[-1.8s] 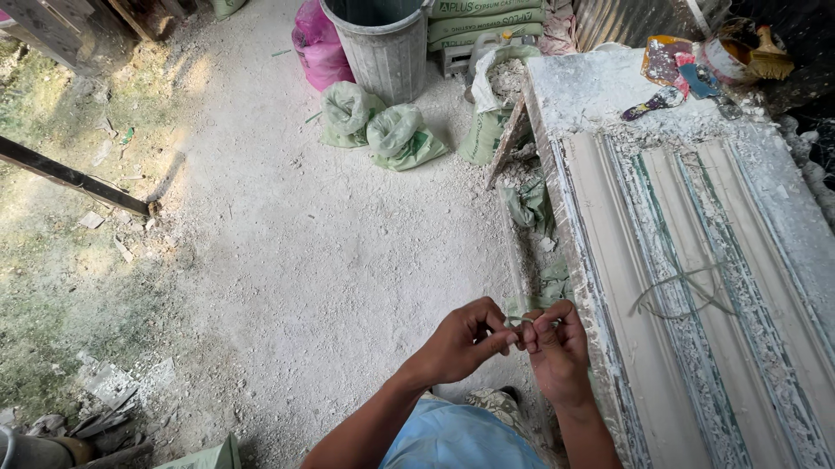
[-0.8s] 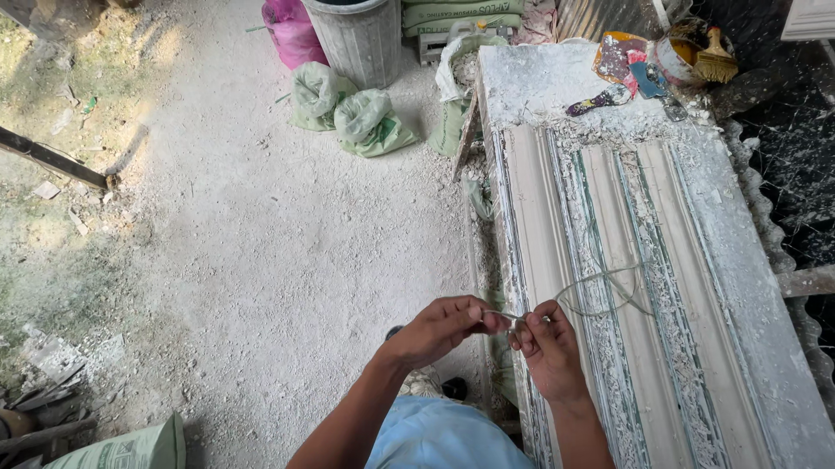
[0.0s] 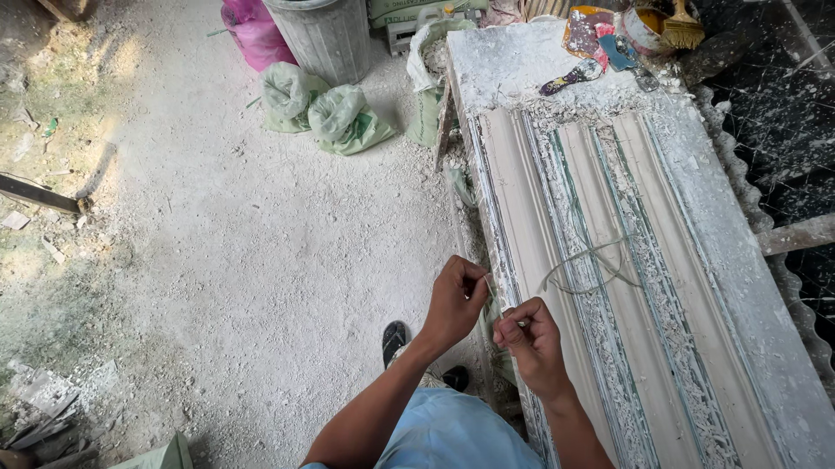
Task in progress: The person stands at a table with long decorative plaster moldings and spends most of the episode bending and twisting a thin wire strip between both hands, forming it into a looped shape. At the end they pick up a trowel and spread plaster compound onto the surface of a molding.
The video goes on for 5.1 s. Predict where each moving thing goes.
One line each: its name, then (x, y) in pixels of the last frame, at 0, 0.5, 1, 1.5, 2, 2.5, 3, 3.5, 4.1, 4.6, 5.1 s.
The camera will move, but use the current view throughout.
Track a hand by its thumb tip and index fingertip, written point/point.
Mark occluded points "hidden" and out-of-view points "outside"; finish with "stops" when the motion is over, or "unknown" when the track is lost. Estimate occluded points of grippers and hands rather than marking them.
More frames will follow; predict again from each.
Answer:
thin green wire strip: (494, 297) (499, 310) (524, 327) (494, 315) (530, 371) (546, 238) (540, 231) stops
thin green wire strip: (579, 254) (579, 254) (579, 254) (579, 254) (579, 254) (579, 254) (578, 258) (668, 270) (536, 296) (492, 277) (494, 252)
left hand: (487, 278)/(478, 278) (494, 308)/(495, 302) (518, 338)/(512, 342) (487, 285)/(478, 277) (524, 360)/(519, 371) (549, 231)/(549, 234) (524, 283)/(519, 259) (509, 324)/(514, 316) (504, 277)/(526, 285) (465, 267)/(484, 278) (484, 272)/(496, 290)
right hand: (503, 324)/(510, 324) (535, 314)/(538, 314) (551, 309)/(547, 310) (508, 341)/(516, 340) (560, 369)/(559, 360) (560, 323)/(562, 308) (565, 266)/(561, 247) (699, 269)/(696, 261) (568, 300)/(550, 291) (532, 252)/(511, 262) (508, 249)/(482, 249)

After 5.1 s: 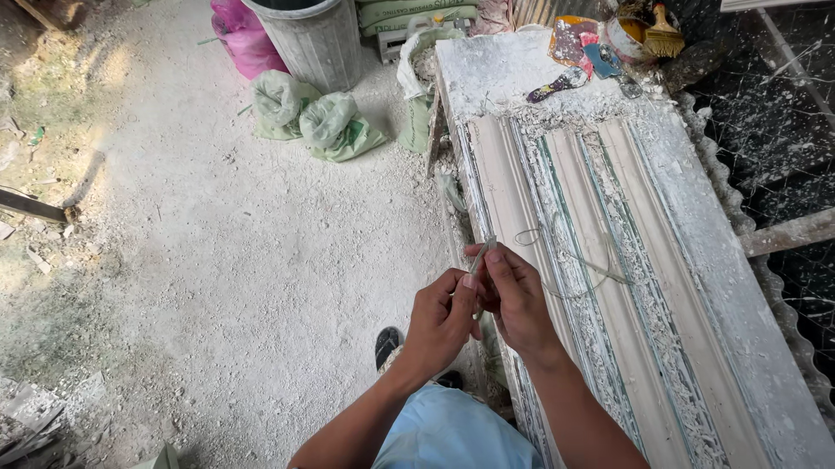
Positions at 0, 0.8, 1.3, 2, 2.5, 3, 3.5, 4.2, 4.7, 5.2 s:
thin green wire strip: (480, 258) (461, 288) (453, 233) (437, 246) (436, 243) (448, 262) (442, 226) (445, 235) (441, 246) (440, 235)
left hand: (470, 278)/(482, 295) (440, 304)/(457, 291) (412, 244)/(416, 243) (423, 255)/(420, 249) (426, 272)/(433, 270) (432, 264)/(440, 266) (435, 210)/(440, 219) (431, 232)/(439, 230) (431, 240)/(435, 244) (437, 228)/(438, 236)
right hand: (493, 254)/(468, 255) (458, 297)/(456, 305) (456, 259)/(439, 243) (438, 233)/(431, 229) (441, 265)/(432, 267) (449, 267)/(441, 266) (442, 215)/(444, 212) (447, 238)/(452, 232) (443, 242)/(439, 233) (444, 235)/(445, 227)

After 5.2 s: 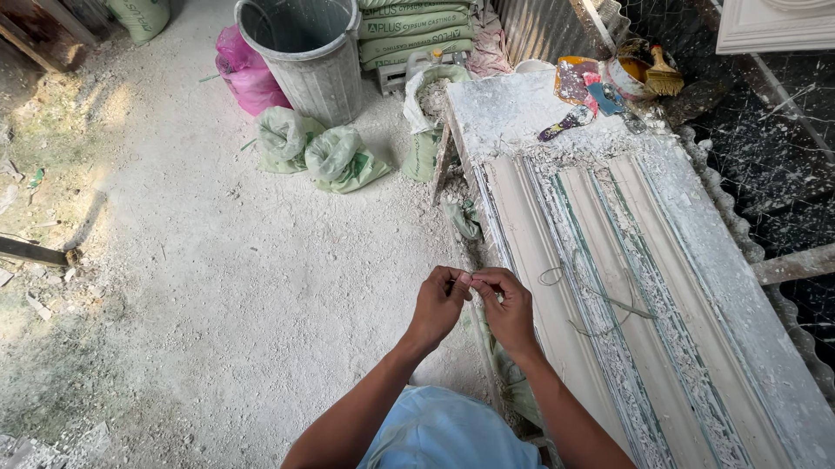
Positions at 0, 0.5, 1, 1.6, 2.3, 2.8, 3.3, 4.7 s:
thin green wire strip: (467, 279) (476, 279) (489, 284) (499, 288) (486, 290) (484, 273) (467, 281) (496, 290)
left hand: (467, 276)/(467, 282) (476, 279)/(475, 288) (486, 287)/(486, 284) (486, 294)/(489, 295) (479, 294)/(476, 307) (459, 283)/(475, 287) (450, 266)/(465, 263) (489, 304)/(501, 303)
right hand: (475, 282)/(476, 274) (484, 283)/(482, 281) (495, 282)/(493, 280) (487, 291)/(481, 276) (505, 285)/(494, 291) (519, 272)/(513, 274) (490, 305)/(497, 306) (520, 285)/(520, 290)

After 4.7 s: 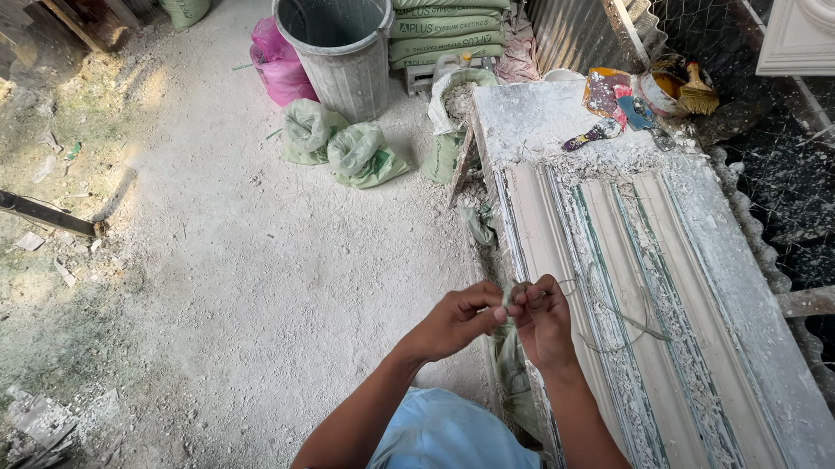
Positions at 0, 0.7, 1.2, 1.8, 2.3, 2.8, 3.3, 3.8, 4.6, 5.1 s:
thin green wire strip: (509, 296) (510, 310) (474, 296) (506, 306) (492, 300) (525, 328) (583, 282) (582, 267) stops
thin green wire strip: (634, 340) (634, 340) (634, 340) (634, 340) (634, 340) (634, 340) (629, 358) (685, 370) (563, 335) (551, 299)
left hand: (501, 309)/(513, 310) (504, 328)/(506, 337) (470, 269)/(459, 274) (487, 309)/(501, 317) (481, 278)/(473, 274) (507, 324)/(509, 332) (580, 275)/(579, 275) (567, 339)/(564, 342) (533, 298)/(544, 313) (526, 303)/(537, 311)
right hand: (534, 293)/(534, 299) (532, 300)/(531, 302) (491, 317)/(498, 320) (532, 302)/(532, 306) (503, 318)/(506, 323) (551, 331)/(548, 333) (603, 364)/(604, 345) (701, 359)/(696, 357) (590, 315)/(580, 314) (558, 295)/(544, 300)

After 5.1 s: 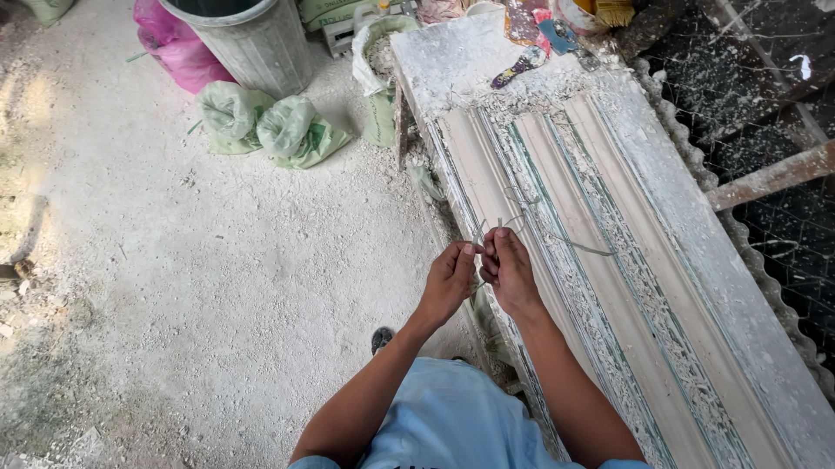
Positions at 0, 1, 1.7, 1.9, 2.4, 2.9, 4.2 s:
thin green wire strip: (485, 238) (456, 243) (446, 271) (446, 273) (472, 246) (472, 245) (479, 291)
left hand: (470, 247)/(483, 253) (454, 249)/(454, 230) (431, 272)/(448, 267) (425, 262)/(432, 259) (448, 252)/(447, 250) (451, 272)/(452, 270) (467, 320)/(478, 315)
right hand: (501, 233)/(489, 241) (464, 245)/(452, 247) (449, 271)/(449, 280) (458, 274)/(450, 276) (456, 259)/(438, 246) (460, 252)/(450, 248) (471, 314)/(470, 313)

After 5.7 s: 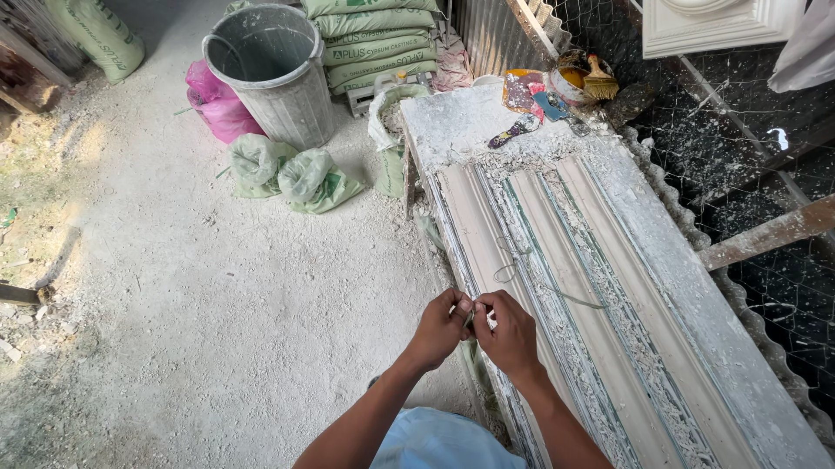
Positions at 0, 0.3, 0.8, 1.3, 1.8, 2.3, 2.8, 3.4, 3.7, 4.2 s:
thin green wire strip: (471, 314) (470, 312) (476, 311) (465, 296) (454, 300) (466, 301) (453, 296) (457, 298) stops
left hand: (471, 301)/(473, 310) (470, 294)/(476, 301) (475, 297)/(477, 302) (460, 300)/(463, 298) (453, 304)/(456, 303) (458, 303)/(468, 307) (450, 298)/(452, 301) (453, 300)/(454, 303) (451, 302)/(448, 303) (451, 301)/(450, 297)
right hand: (478, 306)/(481, 301) (479, 304)/(481, 293) (484, 306)/(490, 300) (468, 299)/(474, 295) (466, 300)/(459, 297) (471, 299)/(471, 293) (460, 301)/(458, 295) (461, 299)/(458, 297) (463, 298)/(460, 297) (470, 298)/(468, 295)

